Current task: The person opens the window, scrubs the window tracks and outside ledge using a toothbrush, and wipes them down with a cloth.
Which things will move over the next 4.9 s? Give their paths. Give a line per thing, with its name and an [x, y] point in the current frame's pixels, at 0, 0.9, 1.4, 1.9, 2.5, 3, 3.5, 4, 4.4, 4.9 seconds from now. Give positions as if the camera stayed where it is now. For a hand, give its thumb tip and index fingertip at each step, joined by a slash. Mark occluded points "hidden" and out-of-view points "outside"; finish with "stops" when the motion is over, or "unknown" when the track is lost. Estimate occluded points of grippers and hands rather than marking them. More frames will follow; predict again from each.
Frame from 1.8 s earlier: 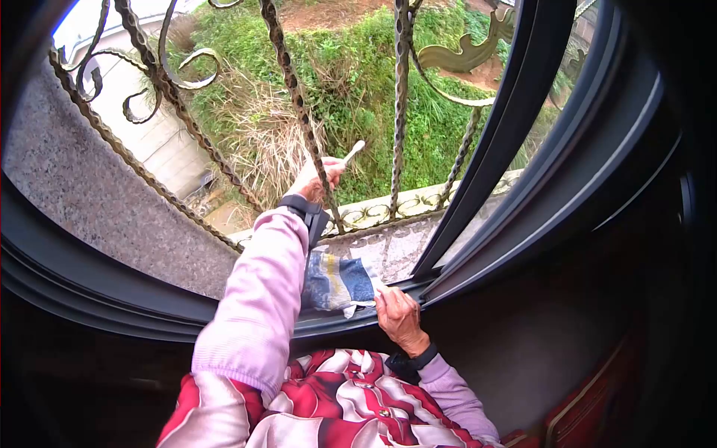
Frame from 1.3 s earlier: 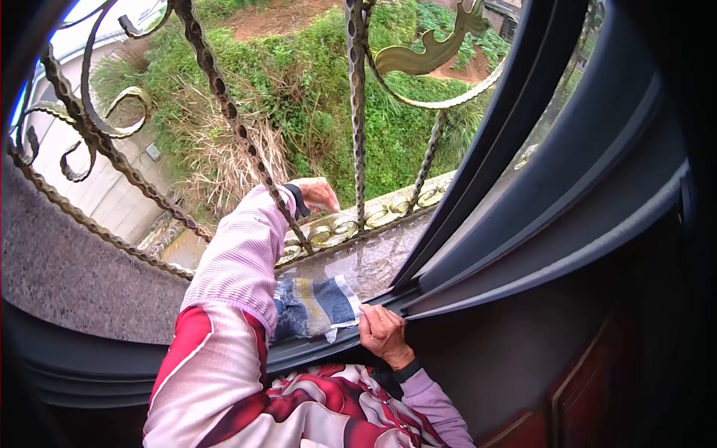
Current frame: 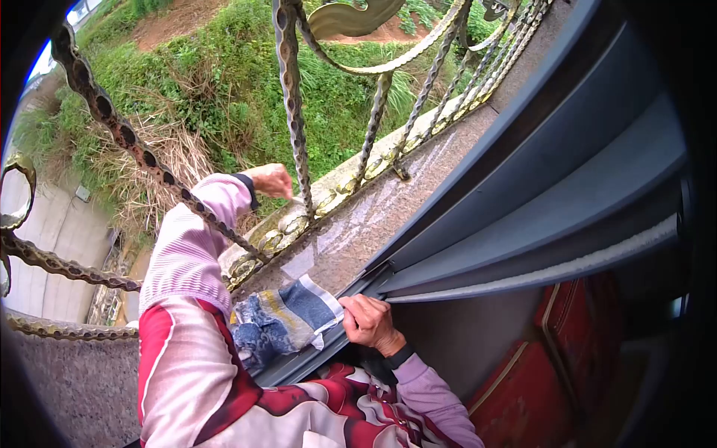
white toothbrush: [294, 199] [315, 175] [321, 173] [304, 199] [291, 200] [286, 203] [288, 200] [274, 209] [244, 232] [254, 225]
left hand: [288, 196]/[283, 195] [311, 178]/[308, 174] [314, 175]/[312, 172] [298, 197]/[297, 193] [282, 202]/[283, 200] [276, 201]/[277, 198] [276, 202]/[277, 200] [263, 209]/[264, 208] [232, 222]/[237, 221] [251, 219]/[251, 218]

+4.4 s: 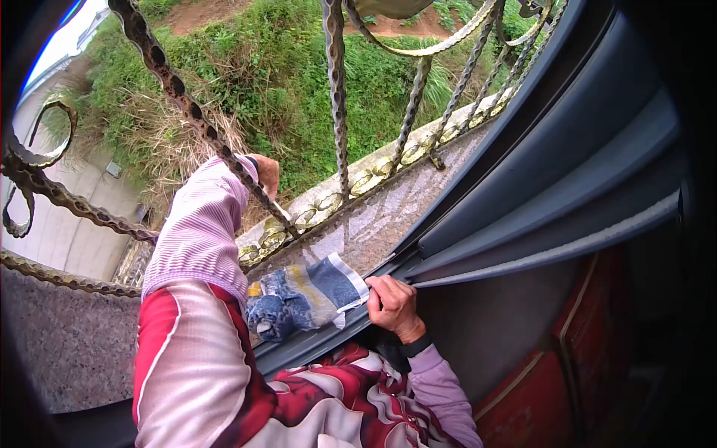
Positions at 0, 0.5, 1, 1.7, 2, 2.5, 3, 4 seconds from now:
white toothbrush: [277, 207] [288, 202] [275, 221] [266, 220] [293, 200] [278, 203] [279, 202] [256, 216]
left hand: [266, 197]/[270, 196] [285, 195]/[285, 195] [265, 215]/[266, 208] [256, 206]/[256, 203] [287, 198]/[289, 197] [271, 201]/[272, 194] [268, 197]/[273, 196] [251, 204]/[255, 203]

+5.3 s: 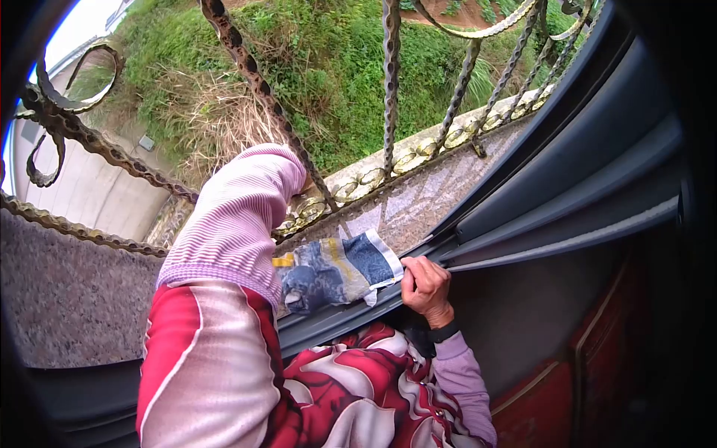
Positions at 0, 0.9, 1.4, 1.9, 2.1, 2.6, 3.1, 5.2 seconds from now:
left hand: [293, 196]/[293, 189] [280, 185]/[274, 175] [289, 186]/[283, 179] [292, 189]/[293, 179] [279, 199]/[277, 185] [271, 207]/[272, 190] [273, 200]/[272, 184] [269, 209]/[272, 194]

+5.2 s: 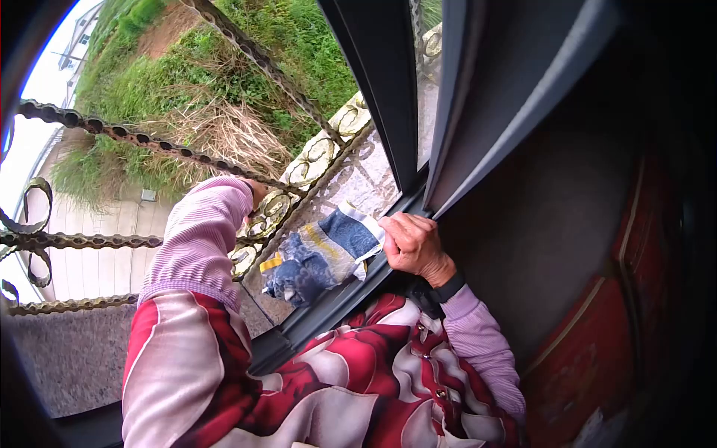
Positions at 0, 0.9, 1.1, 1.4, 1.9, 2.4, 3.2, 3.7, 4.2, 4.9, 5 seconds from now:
white toothbrush: hidden [305, 159] [303, 159] [300, 159] [294, 160] [305, 155] [290, 166] [311, 148] [329, 132] [338, 107] [334, 123]
left hand: [252, 216]/[251, 201] [297, 162]/[300, 158] [293, 168]/[295, 167] [291, 164]/[296, 163] [282, 158]/[286, 154] [291, 152]/[294, 148] [274, 163]/[276, 162] [302, 146]/[305, 142] [324, 131]/[325, 124] [338, 107]/[339, 102] [326, 121]/[328, 117]

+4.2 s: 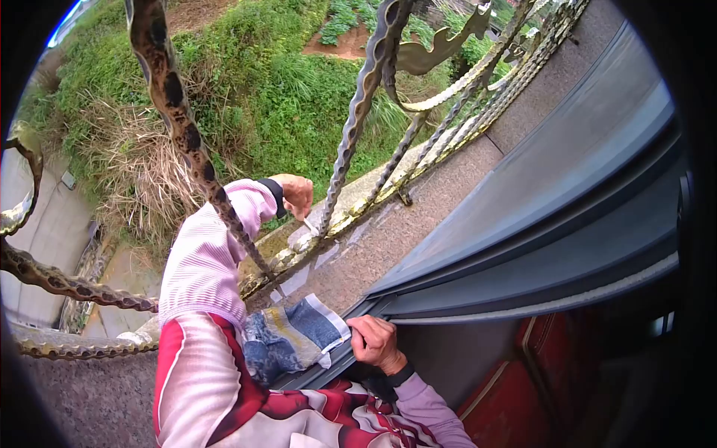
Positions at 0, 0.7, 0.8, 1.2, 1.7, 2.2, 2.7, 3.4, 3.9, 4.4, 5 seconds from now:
white toothbrush: [306, 222] [317, 199] [311, 214] [323, 183] [338, 188] [339, 192] [338, 181] [335, 182] [339, 183] [349, 181] [365, 188]
left hand: [302, 219]/[303, 213] [318, 200]/[319, 194] [306, 210]/[306, 206] [322, 184]/[320, 181] [343, 190]/[339, 186] [340, 189]/[339, 187] [342, 182]/[340, 180] [337, 184]/[336, 184] [337, 184]/[336, 181] [349, 183]/[348, 181] [357, 186]/[365, 183]

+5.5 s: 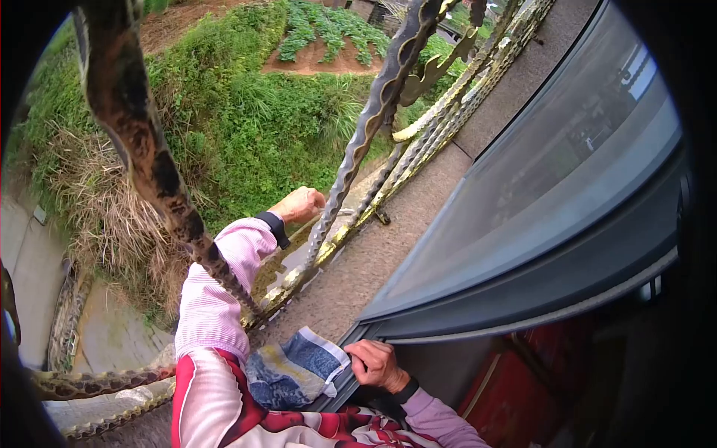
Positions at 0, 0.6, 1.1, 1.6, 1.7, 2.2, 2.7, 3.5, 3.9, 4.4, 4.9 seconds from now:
white toothbrush: [332, 211] [322, 203] [323, 215] [335, 199] [331, 218] [317, 219] [303, 190] [334, 202] [320, 177] [332, 183] [337, 192]
left hand: [315, 210]/[324, 208] [312, 208]/[315, 202] [311, 216]/[311, 214] [314, 199]/[317, 198] [306, 210]/[308, 207] [302, 214]/[304, 212] [296, 193]/[296, 195] [324, 199]/[321, 201] [312, 186]/[311, 189] [316, 192]/[312, 194] [326, 196]/[324, 198]

